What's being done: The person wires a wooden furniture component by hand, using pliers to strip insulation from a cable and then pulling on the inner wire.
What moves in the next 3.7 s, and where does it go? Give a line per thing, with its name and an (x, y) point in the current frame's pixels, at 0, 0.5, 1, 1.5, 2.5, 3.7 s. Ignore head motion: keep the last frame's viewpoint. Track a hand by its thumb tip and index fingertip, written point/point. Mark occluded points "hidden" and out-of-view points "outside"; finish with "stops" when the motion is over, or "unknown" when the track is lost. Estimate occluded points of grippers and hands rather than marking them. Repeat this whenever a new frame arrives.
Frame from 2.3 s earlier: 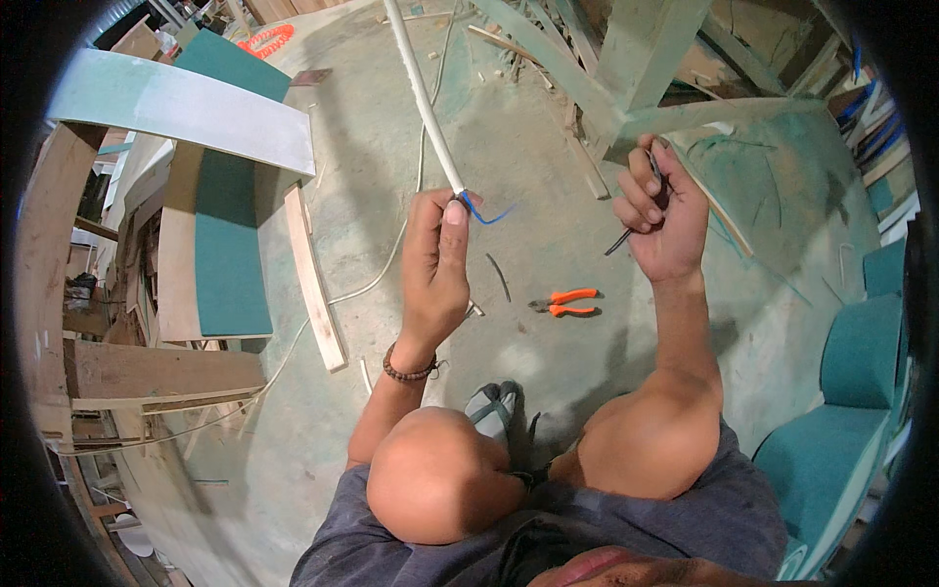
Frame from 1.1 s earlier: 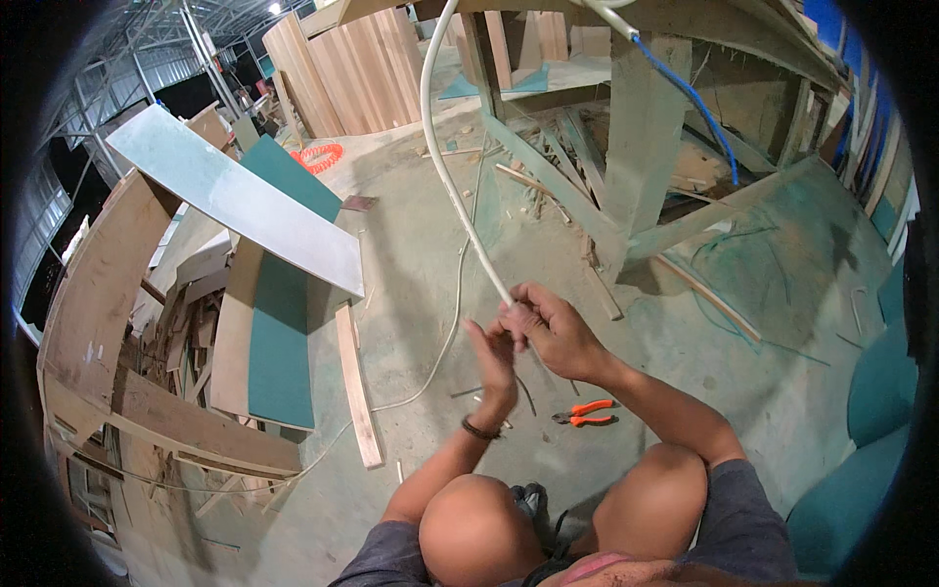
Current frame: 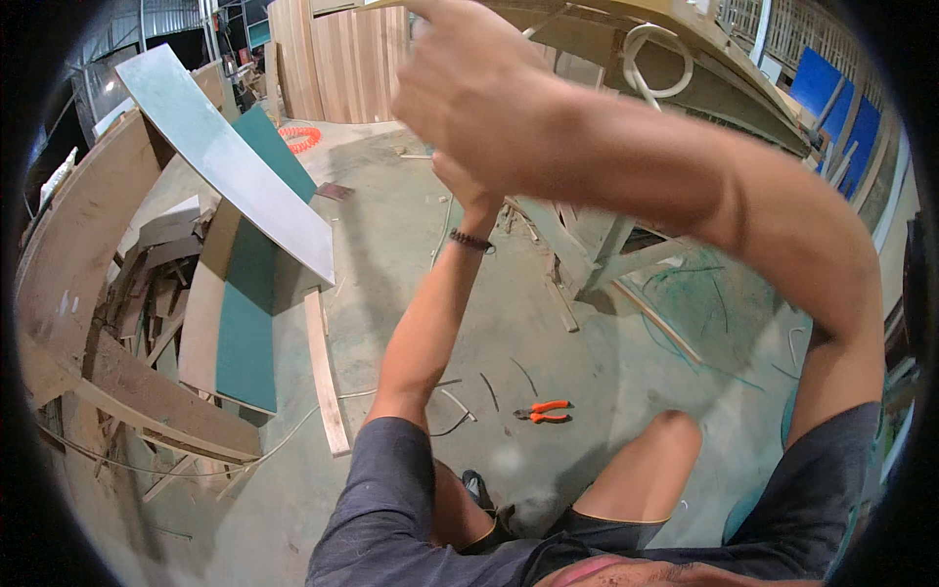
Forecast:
long white electrical cable: hidden (512, 131) (523, 157) (501, 150) (517, 162) (517, 140)
left hand: (483, 121)/(476, 132) (498, 126)/(473, 126) (502, 133)/(493, 119) (514, 143)/(515, 137) (519, 169)/(519, 162) (506, 154)/(507, 144)
right hand: (455, 121)/(456, 109) (422, 92)/(409, 91) (440, 95)/(437, 85) (504, 184)/(535, 128) (522, 179)/(518, 164) (515, 178)/(534, 168)

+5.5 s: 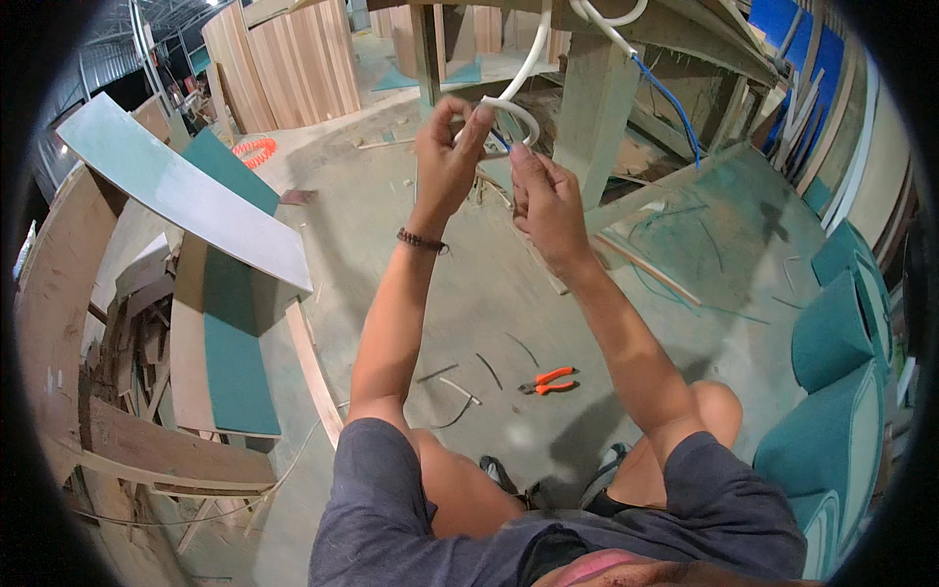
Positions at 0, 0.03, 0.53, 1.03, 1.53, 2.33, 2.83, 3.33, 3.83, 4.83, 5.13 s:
long white electrical cable: (512, 109) (519, 118) (498, 99) (480, 80) (503, 151) (515, 99) (492, 103) (535, 105) (540, 114) (521, 95) (542, 135)
left hand: (485, 113)/(479, 130) (491, 110)/(483, 126) (456, 89)/(486, 111) (474, 121)/(446, 72) (470, 125)/(464, 102) (490, 130)/(486, 120) (497, 167)/(445, 93) (480, 76)/(530, 89) (558, 127)/(546, 95) (491, 133)/(493, 112) (499, 144)/(512, 133)
right hand: (511, 150)/(508, 192) (511, 153)/(509, 197) (530, 144)/(519, 133) (508, 108)/(491, 76) (469, 77)/(459, 66) (535, 137)/(524, 152) (565, 89)/(527, 130) (580, 130)/(533, 150) (578, 122)/(554, 151) (549, 62)/(537, 120) (590, 125)/(568, 173)

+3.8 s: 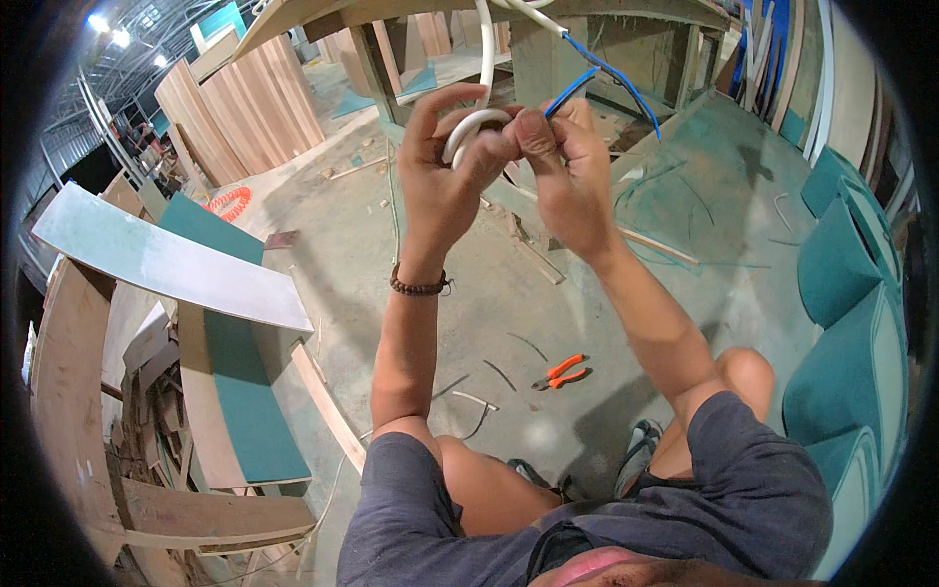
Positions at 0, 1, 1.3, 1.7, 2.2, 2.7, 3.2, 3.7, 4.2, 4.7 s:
long white electrical cable: (474, 122) (454, 104) (485, 140) (476, 153) (509, 123) (519, 138) (533, 145) (544, 157) (534, 166) (522, 155)
left hand: (493, 132)/(478, 98) (434, 150)/(431, 129) (447, 159)/(455, 145) (496, 206)/(475, 112) (459, 109)/(507, 117) (480, 85)/(526, 124) (508, 90)/(559, 143) (526, 94)/(563, 153) (516, 94)/(525, 150) (482, 114)/(535, 107)
right hand: (514, 121)/(500, 155) (471, 64)/(477, 126) (529, 120)/(521, 173) (535, 111)/(507, 166) (537, 153)/(515, 172) (505, 243)/(521, 235) (484, 256)/(505, 262) (481, 272)/(495, 278) (471, 294)/(495, 285) (470, 302)/(473, 290)

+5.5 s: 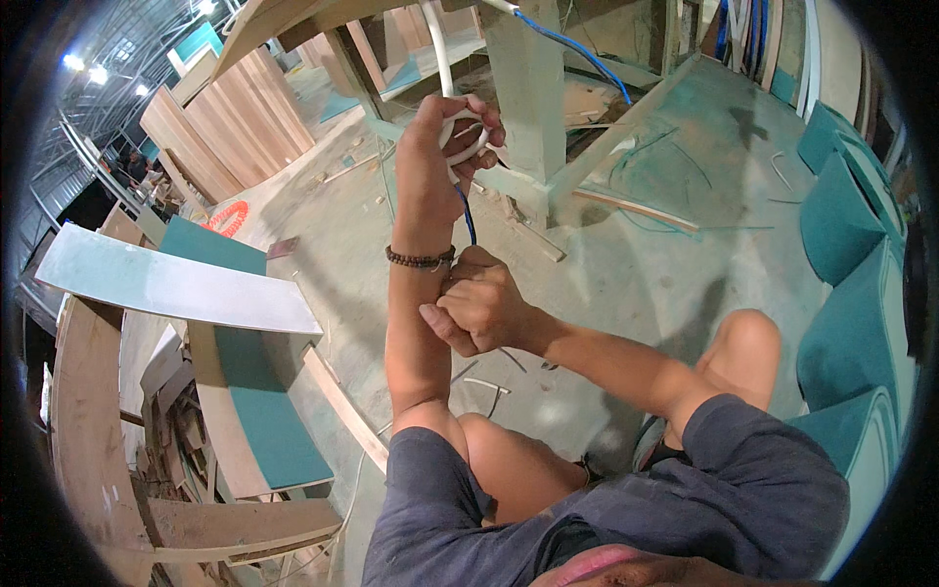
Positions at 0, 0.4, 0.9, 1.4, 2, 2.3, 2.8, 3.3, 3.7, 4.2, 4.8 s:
long white electrical cable: (456, 129) (419, 100) (422, 112) outside outside outside outside outside outside outside outside
left hand: (447, 96)/(472, 105) (422, 105)/(440, 107) (414, 117)/(433, 117) (391, 13)/(394, 10) outside (345, 20)/(340, 18) outside outside outside outside outside
right hand: (427, 310)/(463, 317) (472, 381)/(492, 363) unknown

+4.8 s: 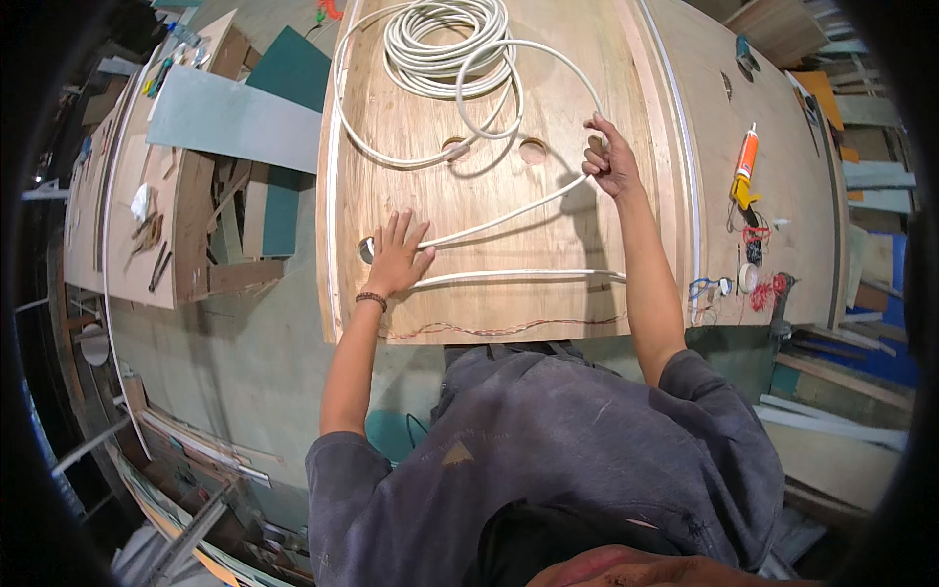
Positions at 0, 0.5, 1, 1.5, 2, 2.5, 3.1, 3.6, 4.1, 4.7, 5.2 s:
long white electrical cable: (514, 213) (550, 191) (619, 216) (611, 160) (571, 131) (573, 149) (576, 147) (573, 148) (572, 146) (568, 150) (565, 143)
left hand: (434, 254)/(425, 224) (536, 214)/(525, 190) (614, 221)/(593, 231) (603, 182)/(596, 180) (545, 147)/(539, 134) (551, 157)/(546, 152) (550, 157)/(547, 154) (542, 160)/(541, 155) (540, 162)/(539, 155) (489, 199)/(483, 190) (489, 188)/(484, 178)
right hand: (599, 115)/(605, 143) (613, 128)/(606, 129) (566, 102)/(571, 109) (655, 37)/(648, 43) (664, 82)/(660, 91) (654, 98)/(653, 91) (641, 126)/(637, 121) (633, 126)/(634, 113) (639, 121)/(632, 114) stops

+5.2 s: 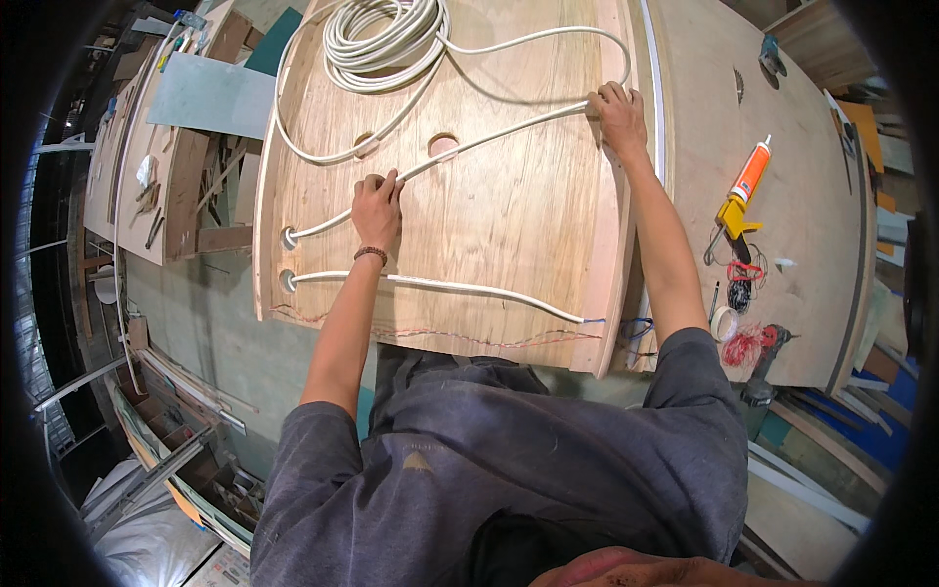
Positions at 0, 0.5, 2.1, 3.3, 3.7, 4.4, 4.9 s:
long white electrical cable: (491, 136) (493, 133) (460, 155) (466, 152) (451, 159) (450, 160) (458, 157)
left hand: (400, 184)/(396, 174) (399, 181)/(396, 169) (311, 293)/(303, 283) (380, 392)/(379, 385) (382, 400)/(379, 392) stops
right hand: (604, 110)/(594, 100) (596, 111)/(595, 102) (577, 117)/(586, 110) stops

